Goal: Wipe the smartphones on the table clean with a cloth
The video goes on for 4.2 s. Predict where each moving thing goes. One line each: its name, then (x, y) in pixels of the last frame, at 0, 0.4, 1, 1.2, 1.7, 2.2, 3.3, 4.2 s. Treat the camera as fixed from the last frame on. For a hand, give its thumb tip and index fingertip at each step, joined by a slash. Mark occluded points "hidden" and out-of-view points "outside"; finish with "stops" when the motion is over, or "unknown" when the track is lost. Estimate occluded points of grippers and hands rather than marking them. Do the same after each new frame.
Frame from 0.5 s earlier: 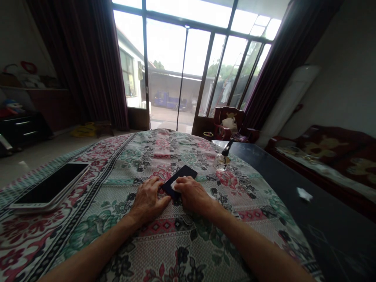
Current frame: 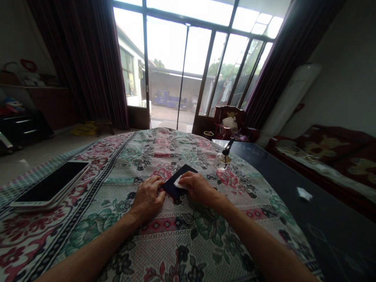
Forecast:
white wiping cloth: (179, 183) (173, 185) (175, 177) (168, 185) (176, 175) (170, 179) (176, 176) (184, 170)
left hand: (162, 190)/(165, 185) (159, 188)/(165, 185) (156, 189)/(163, 187) (156, 188)/(164, 188) (166, 189)/(166, 184) (170, 197)/(166, 180) (173, 196)/(166, 182) (174, 197)/(165, 181)
right hand: (186, 184)/(178, 189) (182, 188)/(172, 193) (178, 186)/(168, 187) (172, 193)/(163, 197) (180, 182)/(171, 180) (175, 190)/(163, 187) (179, 187)/(167, 184) (190, 179)/(179, 174)

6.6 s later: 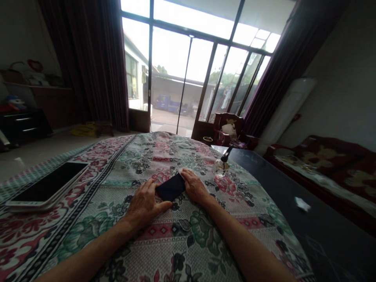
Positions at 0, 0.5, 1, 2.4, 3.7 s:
white wiping cloth: (182, 172) (179, 173) (171, 181) (161, 198) (181, 178)
left hand: (168, 201)/(160, 187) (167, 202)/(160, 189) (166, 203)/(159, 190) (153, 190)/(156, 191) (158, 194)/(162, 192)
right hand: (186, 181)/(177, 173) (183, 184)/(173, 177) (175, 189)/(165, 190) (170, 208)/(160, 214) (183, 179)/(178, 180)

